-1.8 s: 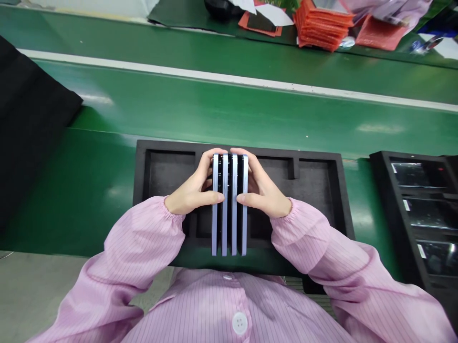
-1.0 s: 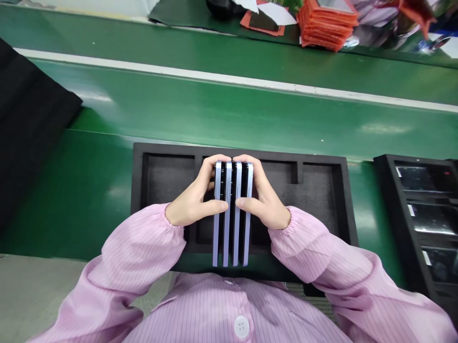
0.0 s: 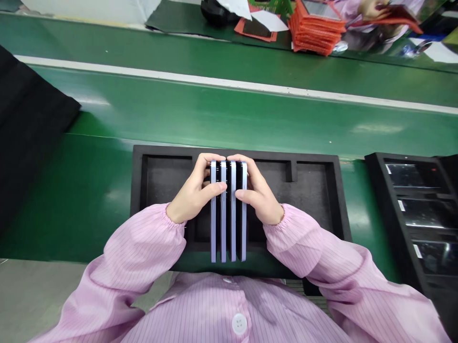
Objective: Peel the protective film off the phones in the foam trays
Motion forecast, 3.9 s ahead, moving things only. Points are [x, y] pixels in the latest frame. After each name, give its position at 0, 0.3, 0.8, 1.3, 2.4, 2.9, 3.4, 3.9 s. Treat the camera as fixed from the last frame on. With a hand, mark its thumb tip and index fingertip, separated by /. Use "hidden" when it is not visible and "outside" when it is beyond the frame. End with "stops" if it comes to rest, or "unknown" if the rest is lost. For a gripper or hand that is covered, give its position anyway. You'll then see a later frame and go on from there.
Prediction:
stack of lavender smartphones: [228, 211] [228, 211] [228, 212] [229, 213] [233, 201] [228, 190] [224, 193] [223, 197]
left hand: [227, 184]/[221, 164] [228, 184]/[222, 164] [219, 198]/[224, 163] [228, 199]/[224, 164] [242, 198]/[239, 150] [238, 193]/[238, 143] [233, 162]/[229, 159] [203, 131]/[227, 153]
right hand: [232, 191]/[229, 161] [237, 188]/[230, 160] [239, 200]/[229, 158] [228, 200]/[229, 161] [229, 180]/[236, 146] [227, 175]/[239, 147] [221, 183]/[236, 151] [219, 180]/[232, 149]

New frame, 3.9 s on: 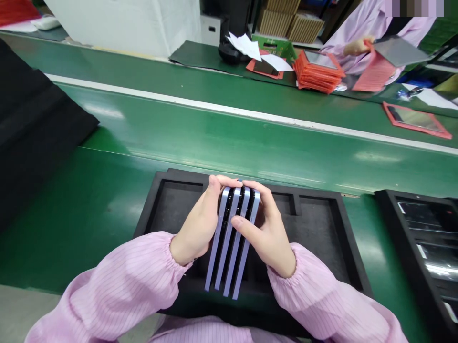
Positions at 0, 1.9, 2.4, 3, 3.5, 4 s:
stack of lavender smartphones: [232, 240] [255, 279] [248, 305] [246, 235] [244, 207] [245, 200]
left hand: [217, 171]/[237, 188] [274, 329]/[254, 227] [267, 342]/[249, 258] [267, 289]/[247, 201] [271, 255]/[243, 172] [268, 225]/[242, 160]

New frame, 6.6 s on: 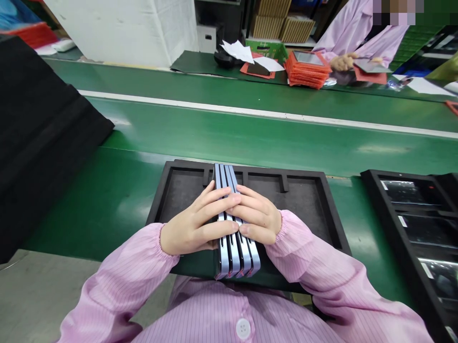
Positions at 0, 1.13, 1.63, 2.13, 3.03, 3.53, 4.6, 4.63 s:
stack of lavender smartphones: [233, 224] [224, 220] [226, 220] [227, 212] [226, 202] [226, 201] [227, 207] [228, 207]
left hand: [225, 232]/[237, 230] [215, 260]/[222, 210] [217, 217]/[209, 189] unknown
right hand: [239, 227]/[238, 234] [234, 237]/[228, 205] [239, 223]/[229, 198] [236, 199]/[225, 186] [232, 201]/[230, 180] [232, 195]/[228, 182] [225, 211]/[233, 182] [224, 212]/[233, 182]

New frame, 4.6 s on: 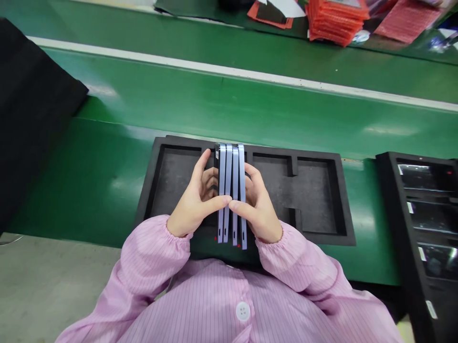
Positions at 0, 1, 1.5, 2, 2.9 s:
stack of lavender smartphones: [231, 195] [231, 235] [256, 235] [232, 208] [292, 194]
left hand: [232, 197]/[212, 151] [246, 291]/[253, 205] [266, 309]/[283, 313] [214, 255]/[221, 267] [166, 218]/[182, 222]
right hand: [227, 202]/[238, 165] [220, 231]/[241, 189] [276, 215]/[250, 227] unknown

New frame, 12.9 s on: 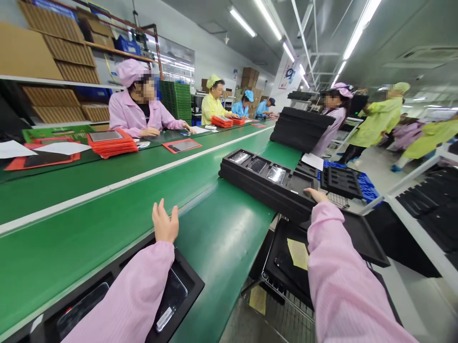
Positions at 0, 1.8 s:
left hand: [174, 206]/[163, 199] [184, 212]/[182, 214]

